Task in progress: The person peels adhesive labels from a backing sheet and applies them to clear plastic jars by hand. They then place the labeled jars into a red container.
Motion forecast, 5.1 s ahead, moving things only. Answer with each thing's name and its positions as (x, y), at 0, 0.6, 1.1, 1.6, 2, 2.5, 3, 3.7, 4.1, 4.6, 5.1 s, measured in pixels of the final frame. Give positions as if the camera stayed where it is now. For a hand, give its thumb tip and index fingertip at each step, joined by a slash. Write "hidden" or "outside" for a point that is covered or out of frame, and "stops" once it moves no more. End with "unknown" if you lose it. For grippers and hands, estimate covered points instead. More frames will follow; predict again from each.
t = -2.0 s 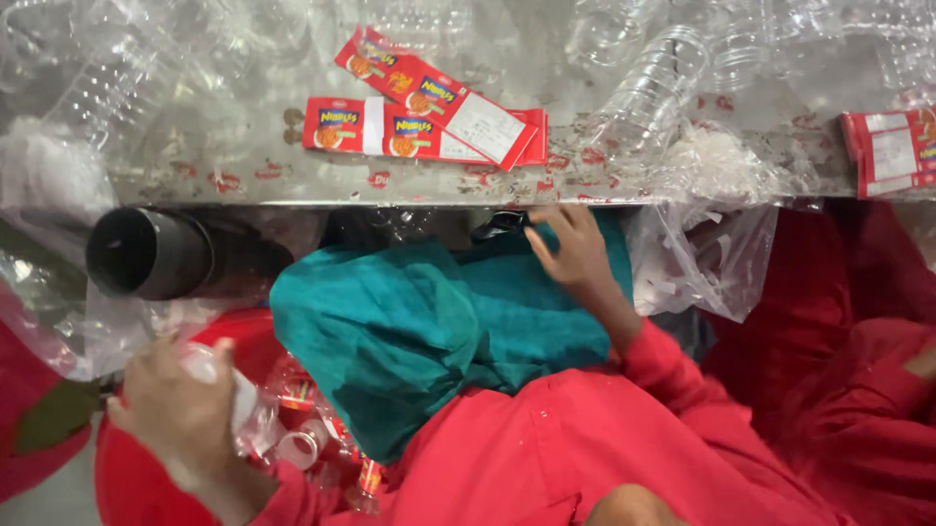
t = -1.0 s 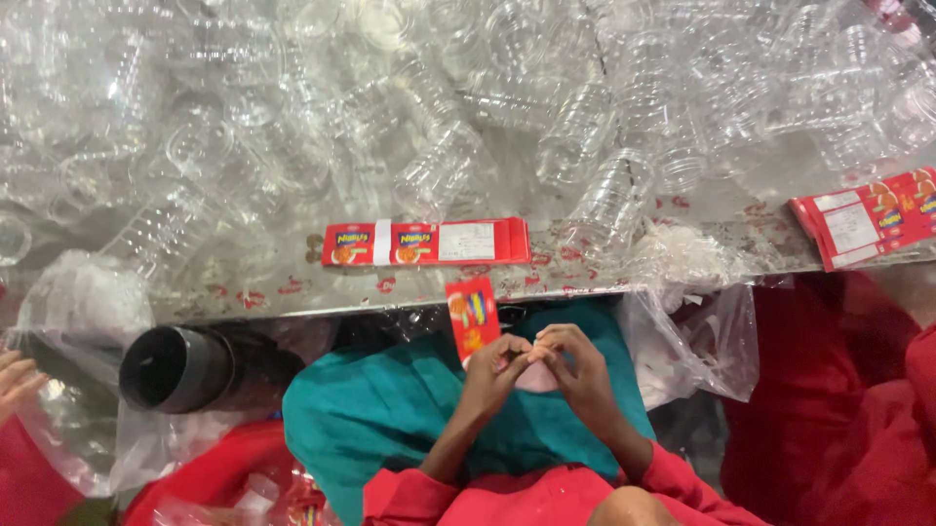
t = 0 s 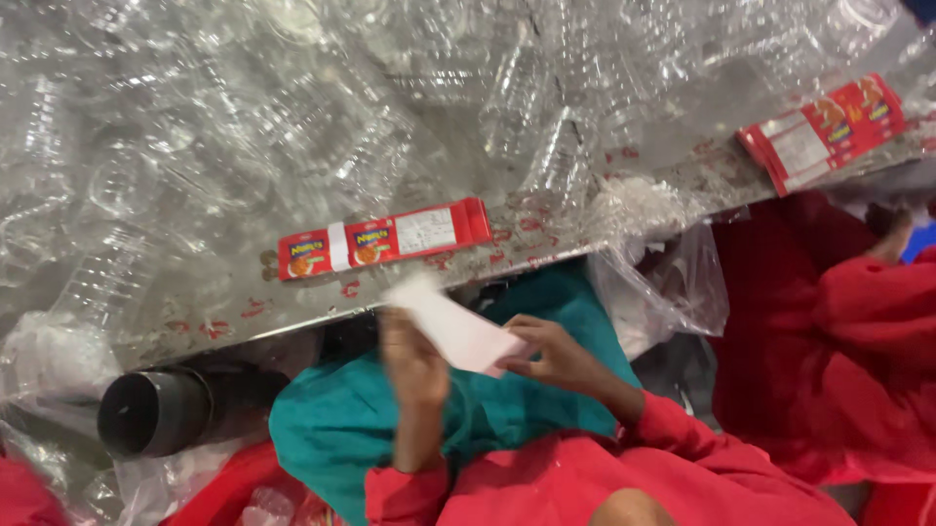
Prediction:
red noodles label: (456, 330) (517, 352) (490, 347) (504, 333) (505, 362) (515, 354) (531, 332) (613, 307) (570, 427) (544, 420) (501, 340)
clear plastic jar: (371, 161) (371, 161) (371, 161) (371, 161) (371, 161) (371, 161) (371, 161) (473, 340) (518, 414) (529, 417) (507, 335)
white backing strip: hidden (564, 346) (534, 345) (694, 256) (663, 259) hidden hidden hidden hidden hidden hidden
left hand: (400, 315)/(402, 308) (531, 349)/(527, 345) (522, 354)/(525, 349) (502, 335)/(506, 331) (507, 342)/(514, 337) (509, 354)/(516, 355) (528, 295)/(534, 303) (485, 353)/(437, 295) (503, 418)/(496, 412) (503, 426)/(480, 422) (486, 369)/(482, 368)
right hand: (508, 364)/(506, 341) (555, 344)/(552, 333) (533, 359)/(532, 339) (676, 271)/(673, 273) (651, 274)/(654, 268) (653, 256)/(664, 252) (547, 353)/(539, 313) (642, 308)/(642, 304) (579, 412)/(580, 410) (554, 391)/(555, 382) (525, 373)/(558, 335)

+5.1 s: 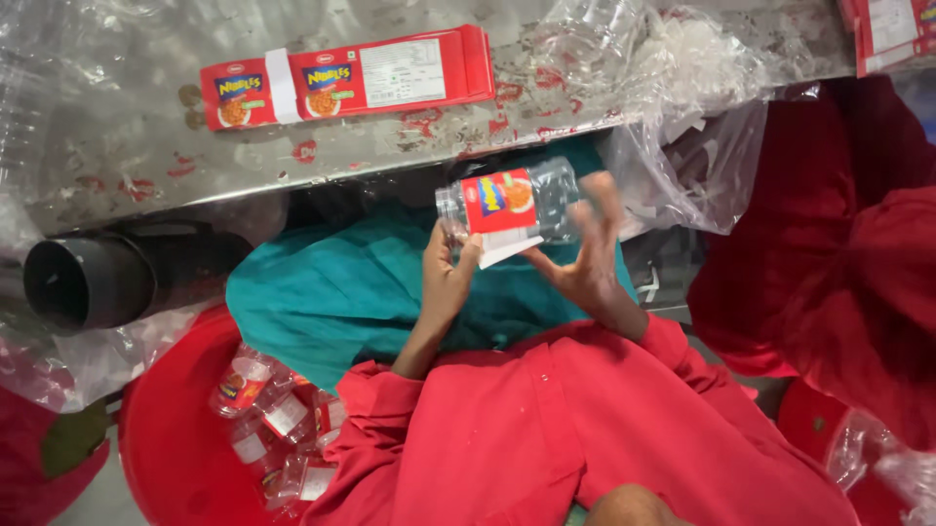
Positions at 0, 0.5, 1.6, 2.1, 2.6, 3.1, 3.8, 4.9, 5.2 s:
red noodles label: (500, 209) (511, 232) (257, 450) hidden hidden hidden hidden hidden hidden
clear plastic jar: (509, 205) (498, 232) (256, 447) hidden hidden hidden hidden hidden hidden
banded stack of red labels: (347, 79) (347, 79) (323, 72) (354, 76) (339, 83) stops
red noodles label: hidden hidden hidden hidden (466, 146) outside hidden hidden hidden
red noodles label: hidden hidden hidden hidden hidden (410, 44) (470, 198) (436, 243) (476, 255)
red noodles label: hidden hidden hidden hidden (499, 97) (424, 46) (387, 30) stops
white backing strip: hidden hidden hidden hidden hidden hidden hidden (545, 187) (579, 205)
left hand: (476, 239)/(472, 236) (482, 258)/(470, 251) (439, 94)/outside (450, 67)/(451, 53) (533, 156)/(529, 150) (20, 470)/(22, 445) (484, 223)/(485, 216) (509, 235)/(508, 203) (536, 232)/(532, 222)
right hand: (525, 250)/(576, 213) (529, 237)/(539, 218) (529, 245)/(531, 222) (532, 242)/(533, 221) (573, 188)/(585, 155) (425, 128)/(425, 77) (497, 234)/(494, 214) (542, 225)/(546, 212) (550, 231)/(557, 217)

